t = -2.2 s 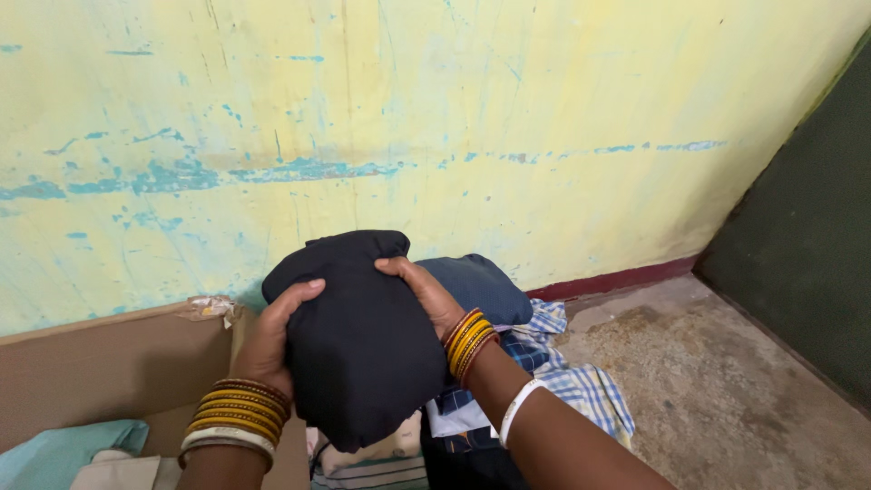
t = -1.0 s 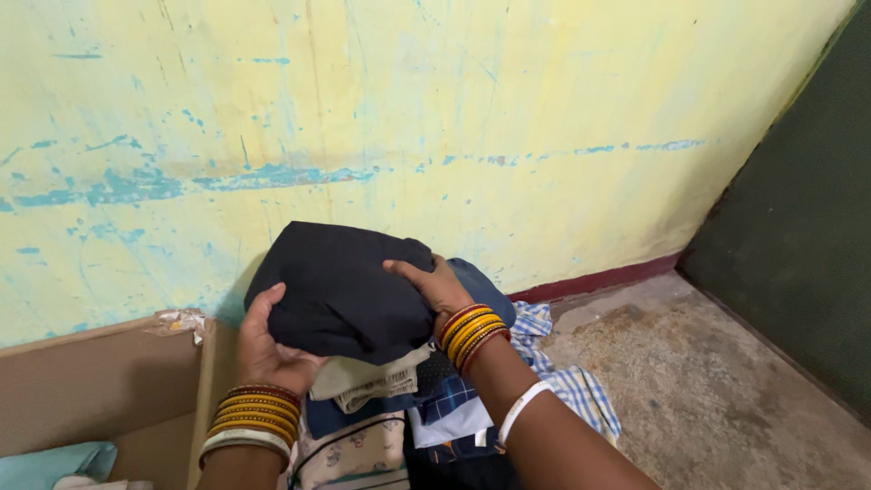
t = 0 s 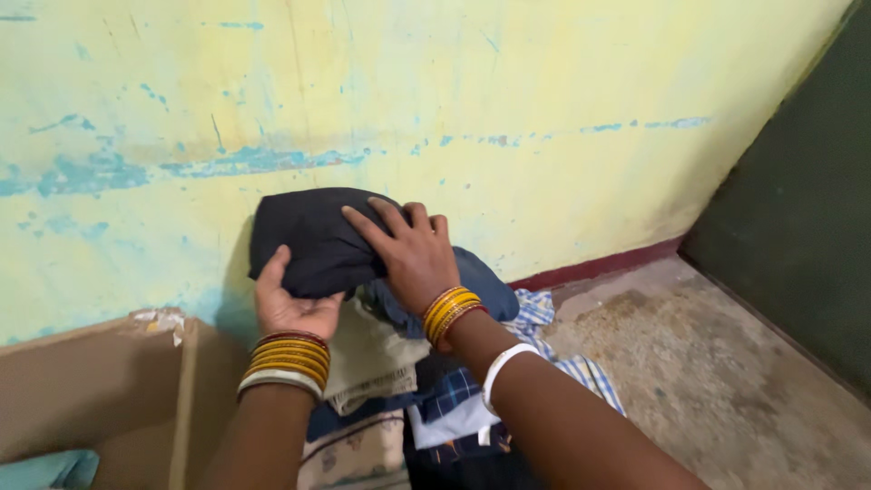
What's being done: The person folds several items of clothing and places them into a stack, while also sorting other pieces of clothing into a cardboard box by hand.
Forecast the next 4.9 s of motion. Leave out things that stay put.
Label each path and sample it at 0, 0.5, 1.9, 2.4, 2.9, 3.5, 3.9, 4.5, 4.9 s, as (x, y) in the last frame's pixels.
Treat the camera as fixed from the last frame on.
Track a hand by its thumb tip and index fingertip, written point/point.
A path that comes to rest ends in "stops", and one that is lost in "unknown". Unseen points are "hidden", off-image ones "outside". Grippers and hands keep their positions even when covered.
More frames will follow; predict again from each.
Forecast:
black folded garment: (324, 241) (344, 277) (359, 305) (350, 305) stops
left hand: (283, 249)/(298, 238) (313, 298)/(318, 303) (391, 361)/(347, 301) (359, 369)/(335, 304) (304, 387)/(279, 312) (152, 416)/(88, 329) outside outside outside
right hand: (388, 258)/(347, 205) (385, 291)/(354, 266) (368, 318)/(373, 284) (362, 314)/(372, 278) (347, 332)/(359, 288) (177, 354)/(195, 289) (7, 384)/(42, 358) outside/(63, 470) outside

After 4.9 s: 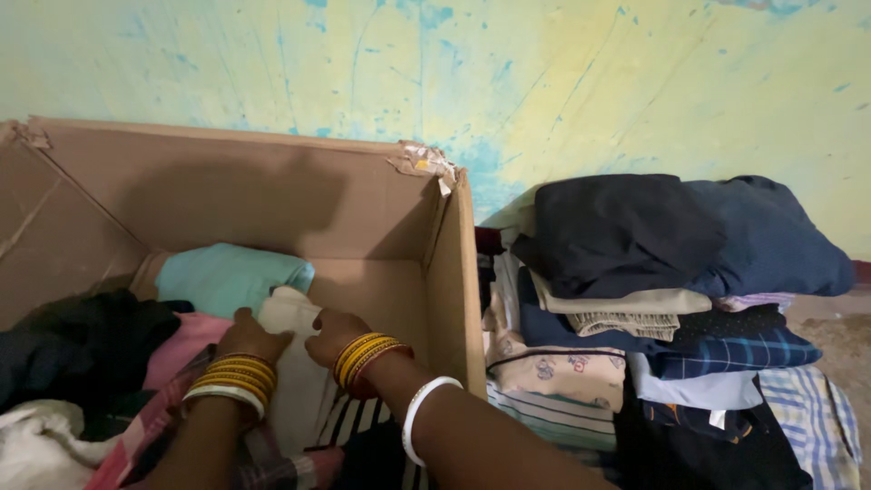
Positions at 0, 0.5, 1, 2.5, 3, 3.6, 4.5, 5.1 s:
white garment with yellow trim: (297, 365) (304, 328) (870, 220) outside outside outside outside hidden
left hand: (291, 334)/(245, 313) (304, 263)/(279, 247) (572, 41)/(530, 34) (853, 262)/(823, 242) (689, 320)/(665, 264) (760, 191)/(761, 177) outside/(794, 128) outside
right hand: (310, 345)/(319, 323) (301, 325)/(341, 238) (546, 144)/(559, 119) (799, 304)/(783, 204) outside (860, 239)/(804, 209) (837, 208)/(793, 171) outside

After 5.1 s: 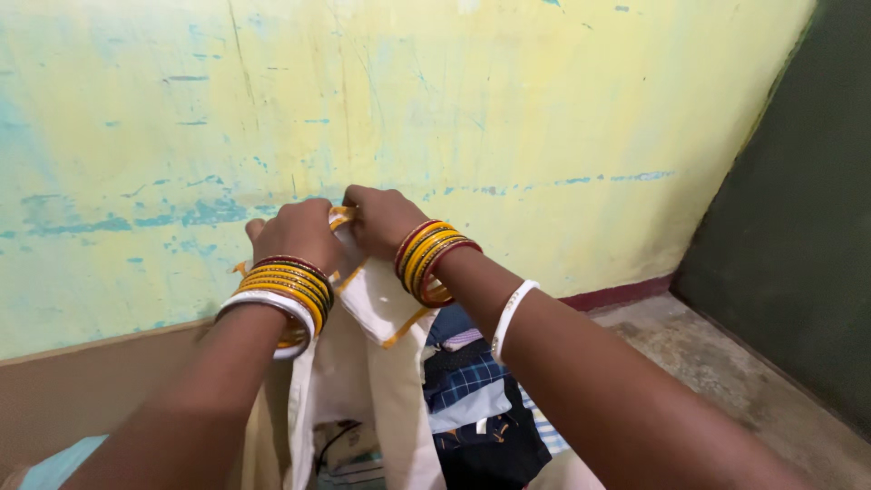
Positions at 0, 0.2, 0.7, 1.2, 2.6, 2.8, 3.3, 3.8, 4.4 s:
white garment with yellow trim: (367, 347) (363, 352) (345, 341) (343, 340) (345, 320) (344, 318) (346, 320) (351, 305) (330, 358)
left hand: (331, 249)/(329, 231) (301, 234)/(309, 219) (263, 252)/(275, 236) (235, 253)/(246, 246) (320, 174)/(333, 171) (316, 158)/(326, 176) (341, 280)/(344, 273) (338, 283)/(330, 290) (305, 260)/(284, 282)
right hand: (354, 223)/(349, 208) (378, 242)/(367, 226) (404, 231)/(390, 225) (399, 200)/(406, 195) (321, 197)/(318, 184) (334, 187)/(322, 173) (341, 154)/(329, 148) (376, 145)/(378, 153) (358, 276)/(364, 245)

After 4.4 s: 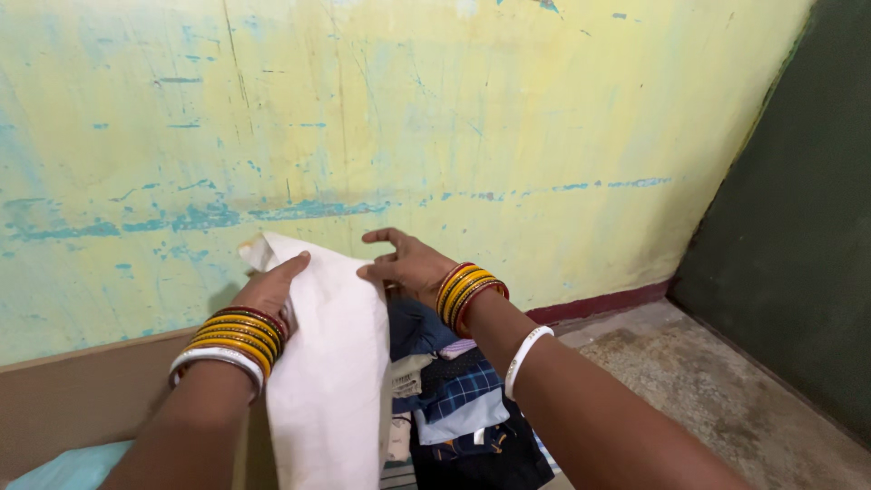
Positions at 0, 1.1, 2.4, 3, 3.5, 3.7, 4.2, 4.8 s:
white garment with yellow trim: (329, 354) (365, 327) (347, 354) (343, 342) (330, 337) (338, 318) (366, 291) (365, 288)
left hand: (304, 257)/(283, 279) (327, 286)/(316, 241) (327, 270)/(311, 275) (306, 258)/(291, 268) (284, 256)/(284, 265) (295, 243)/(296, 243) (360, 282)/(302, 239) (363, 311)/(343, 272)
right hand: (358, 273)/(363, 242) (379, 266)/(378, 240) (355, 306)/(371, 290) (338, 309)/(350, 284) (306, 343)/(296, 278) (337, 287)/(333, 267) (382, 240)/(380, 242) (366, 247)/(355, 252)

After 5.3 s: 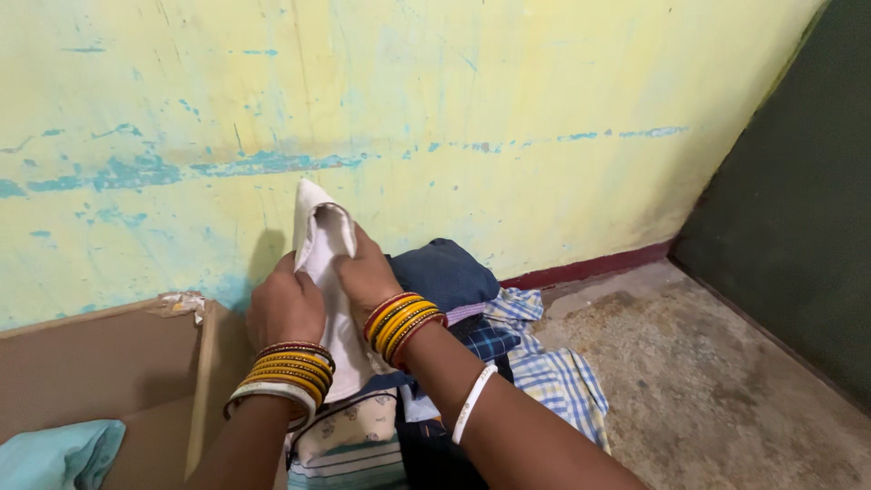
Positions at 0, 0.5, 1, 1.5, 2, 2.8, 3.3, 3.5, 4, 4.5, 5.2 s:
white garment with yellow trim: (332, 286) (337, 278) (342, 265) (327, 269) (333, 305) (278, 308) (271, 303) (278, 319) (232, 306) (206, 283) (247, 268)
left hand: (302, 271)/(299, 257) (309, 257)/(307, 243) (347, 278)/(331, 253) (378, 286)/(357, 244) (341, 295)/(326, 279) (246, 256)/(241, 280) (259, 252)/(275, 246) (265, 263)/(276, 256) (206, 275)/(222, 294) (222, 265)/(231, 259) (192, 252)/(222, 246)
right hand: (335, 262)/(330, 221) (345, 244)/(357, 203) (351, 253)/(369, 216) (356, 222)/(344, 227) (352, 220)/(342, 229) (338, 264)/(341, 267) (296, 259)/(299, 274) (299, 259)/(301, 275) (279, 276)/(311, 254) (259, 279)/(306, 252) (320, 259)/(340, 236)

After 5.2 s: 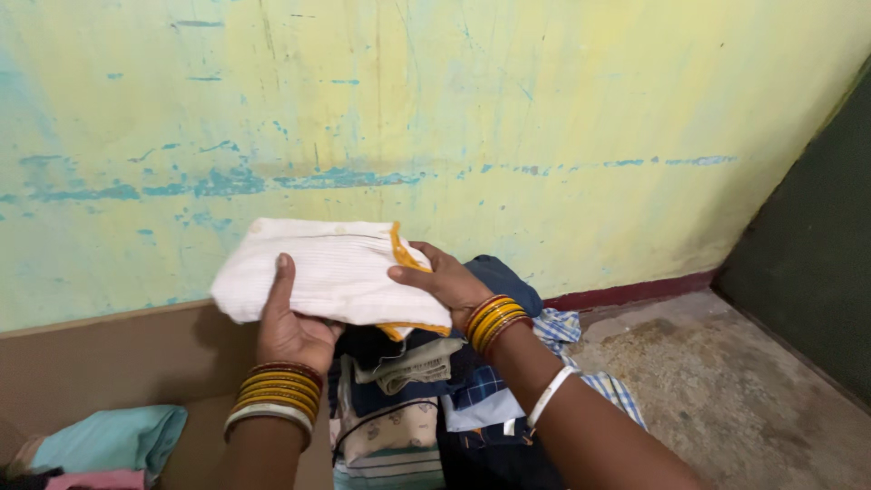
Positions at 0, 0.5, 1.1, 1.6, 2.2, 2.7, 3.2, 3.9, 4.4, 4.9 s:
white garment with yellow trim: (331, 275) (424, 269) (429, 285) (441, 286) stops
left hand: (286, 258)/(304, 254) (379, 267)/(376, 267) (396, 280)/(368, 258) (434, 299)/(420, 272) (434, 311)/(421, 287) (404, 313)/(389, 293) (300, 274)/(300, 287) (57, 335)/(84, 348) (55, 410)/(58, 427) (74, 470)/(82, 488)
right hand: (392, 270)/(404, 250) (465, 263)/(477, 245) (466, 266)/(479, 247) (439, 290)/(440, 265) (442, 297)/(447, 277) (433, 291)/(441, 273) (399, 244)/(394, 260) (229, 276)/(238, 291) (160, 361)/(176, 372) (104, 460)/(124, 473)

